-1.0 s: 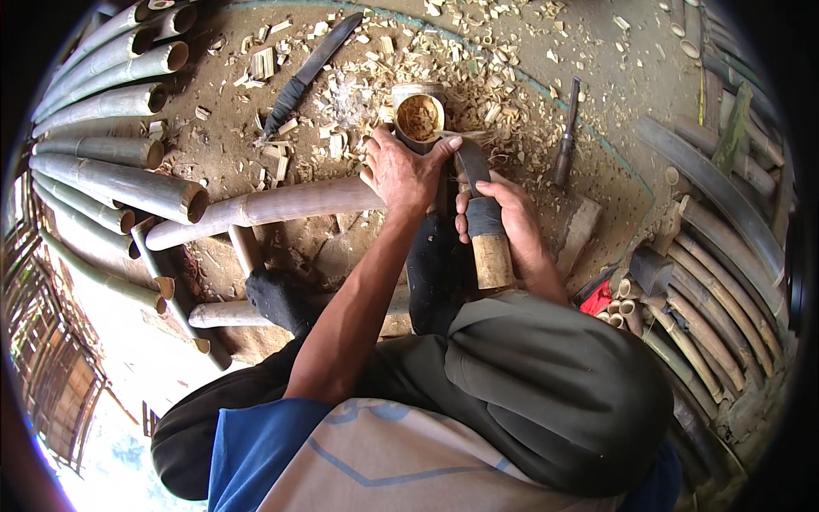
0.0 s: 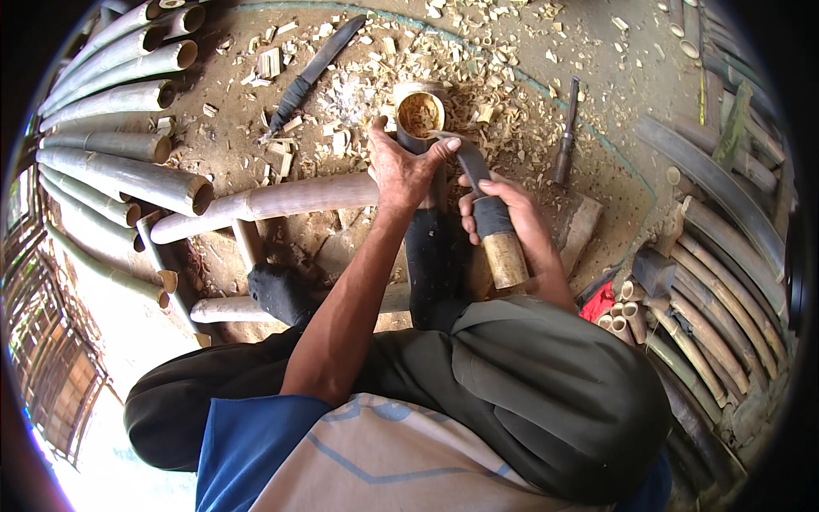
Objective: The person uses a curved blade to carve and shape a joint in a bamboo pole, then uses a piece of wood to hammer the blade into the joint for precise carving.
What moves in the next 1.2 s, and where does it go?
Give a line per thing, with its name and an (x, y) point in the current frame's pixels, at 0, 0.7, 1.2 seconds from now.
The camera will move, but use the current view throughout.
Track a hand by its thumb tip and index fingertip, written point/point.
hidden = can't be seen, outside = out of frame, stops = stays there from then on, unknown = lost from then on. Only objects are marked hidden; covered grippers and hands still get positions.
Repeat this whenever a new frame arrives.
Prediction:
curved blade with wooden handle: (491, 215) (491, 196) (540, 67)
left hand: (460, 146)/(384, 119) (464, 128)/(384, 122) (415, 83)/(374, 96)
right hand: (490, 181)/(467, 180) (490, 166)/(470, 159) (517, 77)/(490, 56)

